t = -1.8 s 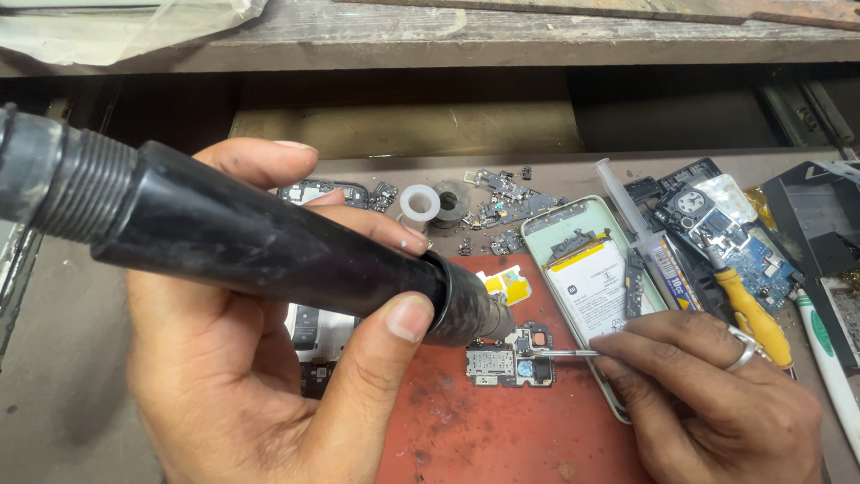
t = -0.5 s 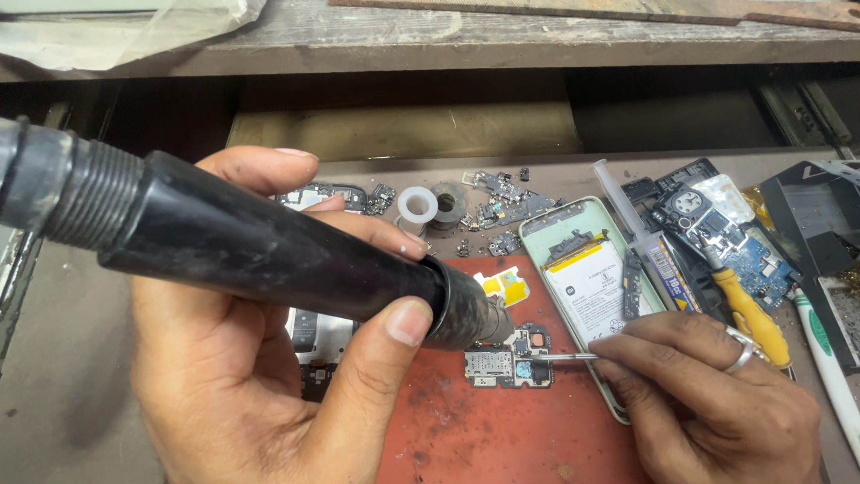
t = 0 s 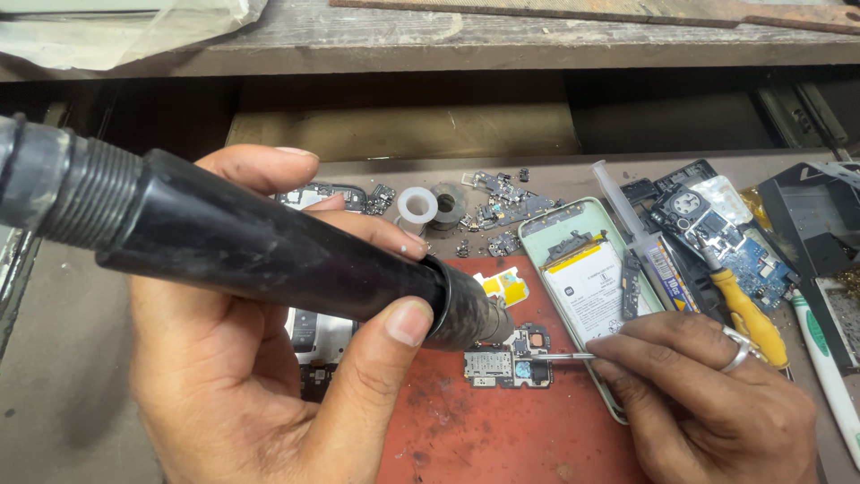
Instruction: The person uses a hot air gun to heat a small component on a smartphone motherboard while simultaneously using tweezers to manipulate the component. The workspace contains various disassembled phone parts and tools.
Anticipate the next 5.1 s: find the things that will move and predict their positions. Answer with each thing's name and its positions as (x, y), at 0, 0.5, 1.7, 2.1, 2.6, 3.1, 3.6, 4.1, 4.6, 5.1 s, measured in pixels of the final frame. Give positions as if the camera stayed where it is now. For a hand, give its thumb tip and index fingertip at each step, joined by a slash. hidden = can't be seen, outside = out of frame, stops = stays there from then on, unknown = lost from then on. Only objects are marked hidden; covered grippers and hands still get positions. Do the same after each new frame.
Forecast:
left hand: (408, 289)/(281, 166) (414, 283)/(280, 158) (413, 295)/(289, 170) (416, 295)/(285, 174) (413, 294)/(288, 168) (419, 292)/(292, 168) (419, 292)/(295, 172) (413, 283)/(274, 160) (405, 287)/(261, 172) (411, 290)/(273, 170)

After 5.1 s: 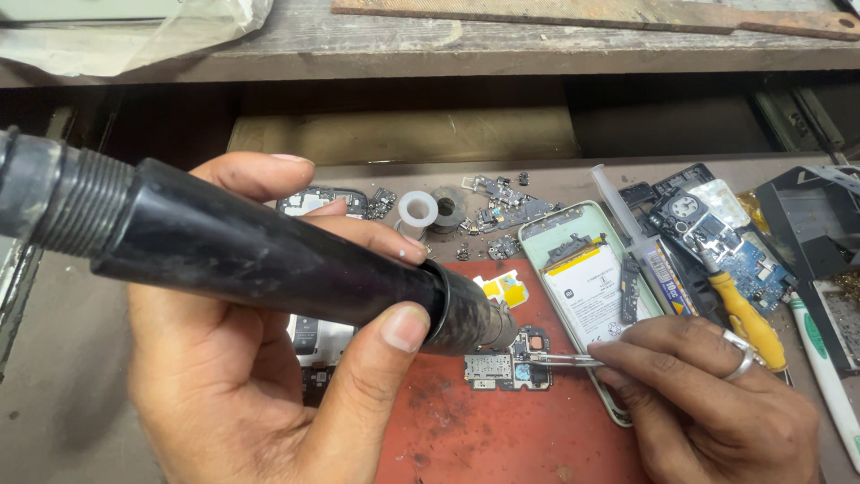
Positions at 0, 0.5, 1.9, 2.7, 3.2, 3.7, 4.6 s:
black hot air gun: (278, 261) (279, 258) (294, 263) (300, 261) (297, 262) (296, 264) (221, 234)
metal tweezers: (568, 360) (567, 360) (585, 365) (562, 344) (560, 345) (562, 345) (568, 362)
left hand: (412, 292)/(278, 174) (415, 289)/(285, 162) (412, 304)/(290, 182) (423, 300)/(303, 171) (423, 301)/(299, 176) (423, 299)/(305, 172) (372, 276)/(227, 155)
right hand: (613, 369)/(608, 344) (614, 373)/(605, 344) (644, 371)/(628, 339) (634, 358)/(595, 320) (618, 361)/(590, 323) (638, 362)/(596, 321) (614, 368)/(605, 347)

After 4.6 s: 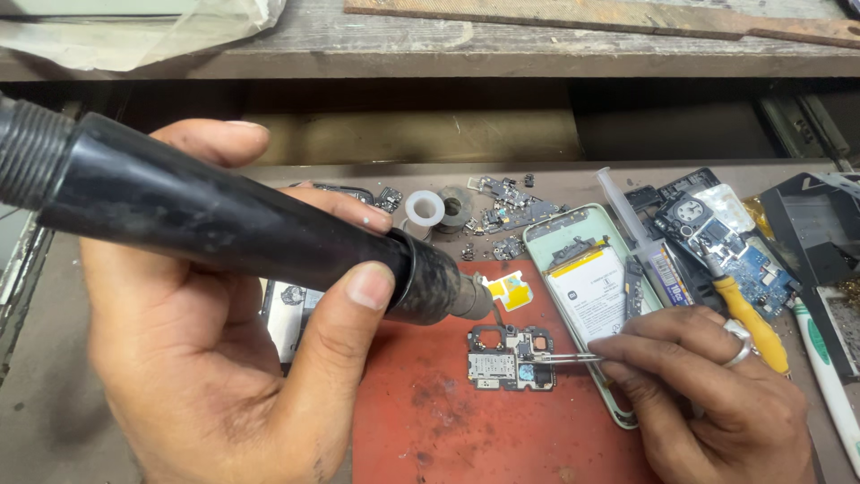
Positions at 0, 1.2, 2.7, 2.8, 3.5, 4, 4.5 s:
black hot air gun: (235, 222) (261, 235) (335, 260) (365, 271) (320, 260) (230, 262) (238, 253)
left hand: (378, 266)/(242, 145) (391, 273)/(262, 149) (437, 304)/(340, 181) (454, 309)/(370, 192) (434, 296)/(326, 173) (388, 279)/(214, 188) (390, 281)/(224, 184)

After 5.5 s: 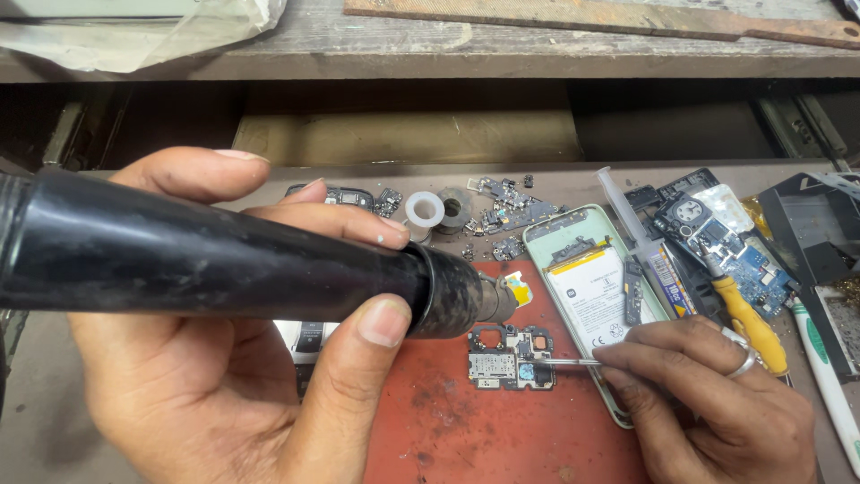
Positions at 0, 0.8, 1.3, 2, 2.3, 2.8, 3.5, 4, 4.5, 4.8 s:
black hot air gun: (235, 266) (253, 267) (277, 265) (312, 276) (315, 275) (316, 277) (316, 276) (318, 277) (316, 277) (330, 281)
left hand: (394, 281)/(226, 187) (403, 287)/(246, 174) (408, 289)/(277, 172) (430, 306)/(312, 185) (430, 304)/(318, 188) (430, 304)/(318, 188) (430, 302)/(318, 186) (427, 305)/(316, 184) (430, 303)/(319, 187) (440, 311)/(328, 197)

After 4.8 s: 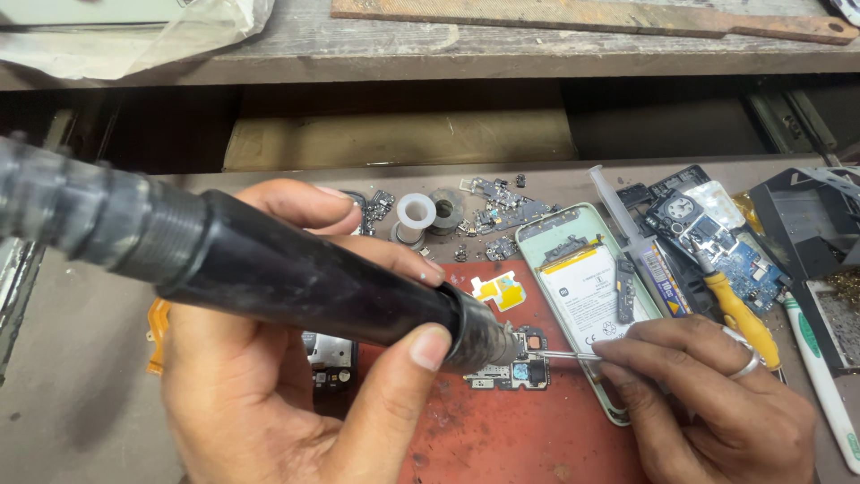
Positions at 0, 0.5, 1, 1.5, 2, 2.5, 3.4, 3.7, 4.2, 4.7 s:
black hot air gun: (322, 285) (343, 285) (339, 285) (367, 294) (374, 292) stops
left hand: (430, 315)/(321, 203) (437, 322)/(340, 203) (435, 319)/(336, 203) (452, 332)/(373, 218) stops

